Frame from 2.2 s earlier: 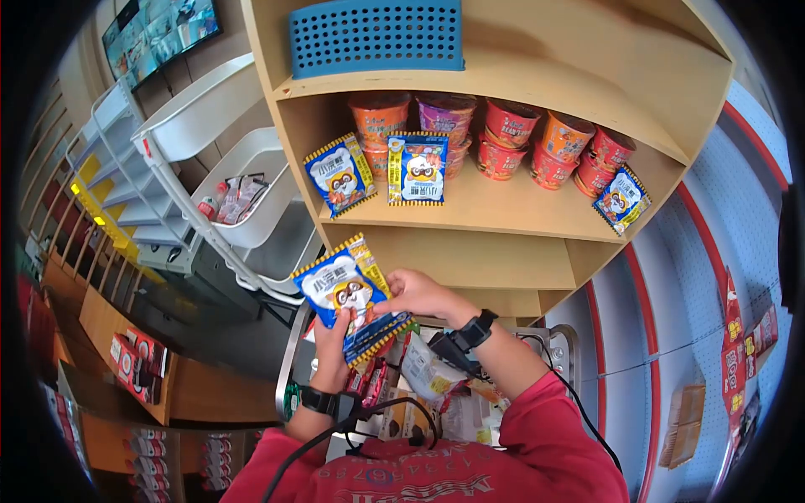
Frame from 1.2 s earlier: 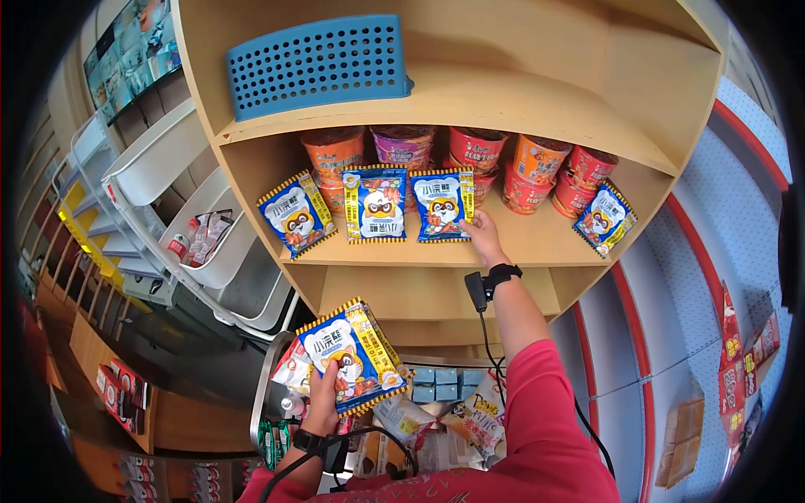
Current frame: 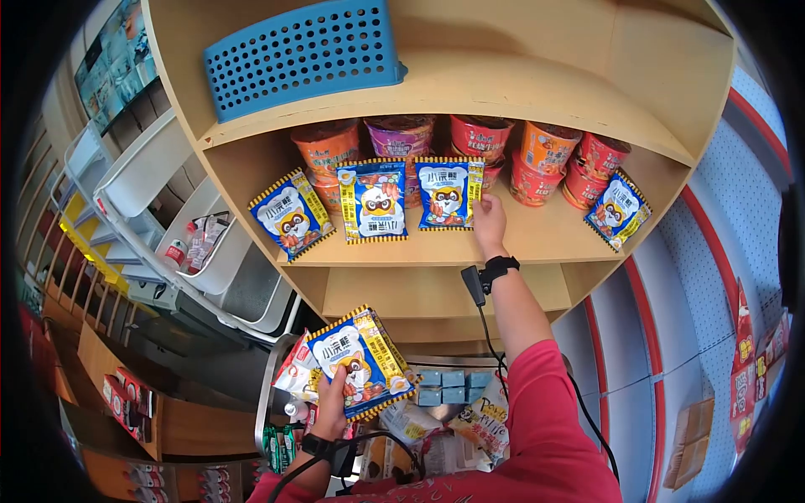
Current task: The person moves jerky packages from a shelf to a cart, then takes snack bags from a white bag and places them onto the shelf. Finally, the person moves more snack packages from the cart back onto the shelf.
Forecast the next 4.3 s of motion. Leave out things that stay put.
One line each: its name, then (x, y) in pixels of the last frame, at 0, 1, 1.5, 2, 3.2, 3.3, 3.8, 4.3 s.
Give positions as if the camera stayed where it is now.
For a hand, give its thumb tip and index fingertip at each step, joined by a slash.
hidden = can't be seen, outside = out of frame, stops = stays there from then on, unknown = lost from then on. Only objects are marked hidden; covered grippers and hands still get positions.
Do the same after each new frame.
blue raccoon snack packet: (357, 362) (482, 230) (525, 201) (521, 195) stops
blue raccoon snack packet: hidden (387, 319) (385, 337) (391, 334) (578, 201) stops
left hand: (341, 368)/(346, 360) (370, 324)/(369, 312) (369, 341)/(368, 332) (377, 338)/(375, 328) (420, 314)/(428, 309) (418, 314)/(427, 310) (420, 315)/(430, 314) (369, 246)/(356, 232)
right hand: (476, 199)/(479, 200) (499, 239)/(496, 223) (542, 207)/(541, 200) (547, 200)/(550, 198) (592, 213)/(593, 206) (592, 213)/(592, 206) (591, 209)/(597, 202) (581, 209)/(586, 202)

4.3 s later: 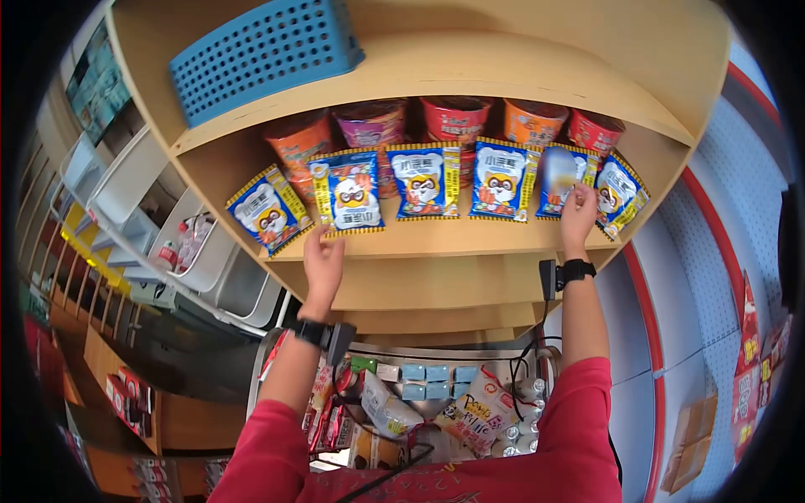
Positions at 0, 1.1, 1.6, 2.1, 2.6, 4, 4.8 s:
left hand: (341, 239)/(328, 226) (310, 201)/(293, 179) (312, 188)/(312, 183) (318, 178)/(320, 179) (335, 205)/(328, 197) (425, 208)/(415, 209) (410, 191)/(409, 200)
right hand: (570, 193)/(575, 185) (357, 213)/(359, 202) (344, 205)/(357, 185) (356, 180)/(355, 181) (371, 203)/(380, 195) (461, 149)/(458, 153) (463, 189)/(471, 180)

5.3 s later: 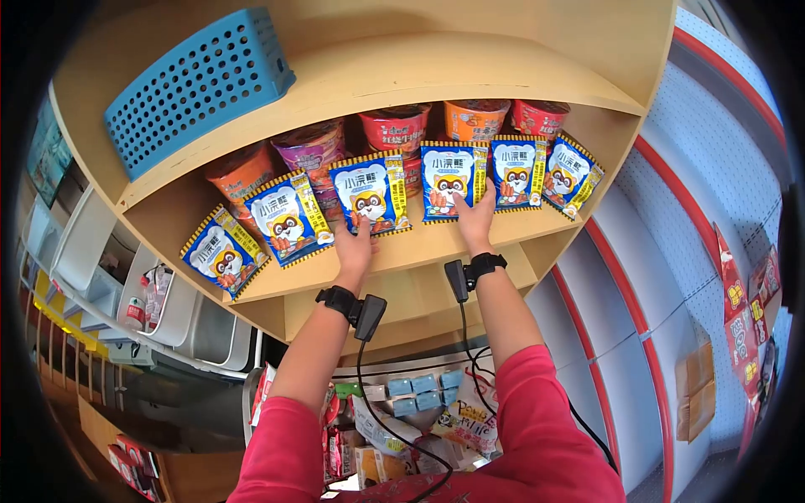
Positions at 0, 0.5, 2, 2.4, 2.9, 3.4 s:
left hand: (365, 217)/(355, 218) (366, 217)/(359, 219) (366, 268)/(335, 250) (377, 276)/(346, 257) (368, 284)/(338, 268) (286, 278)/(258, 269)
right hand: (456, 194)/(488, 179) (454, 197)/(480, 171) (577, 208)/(582, 210) stops

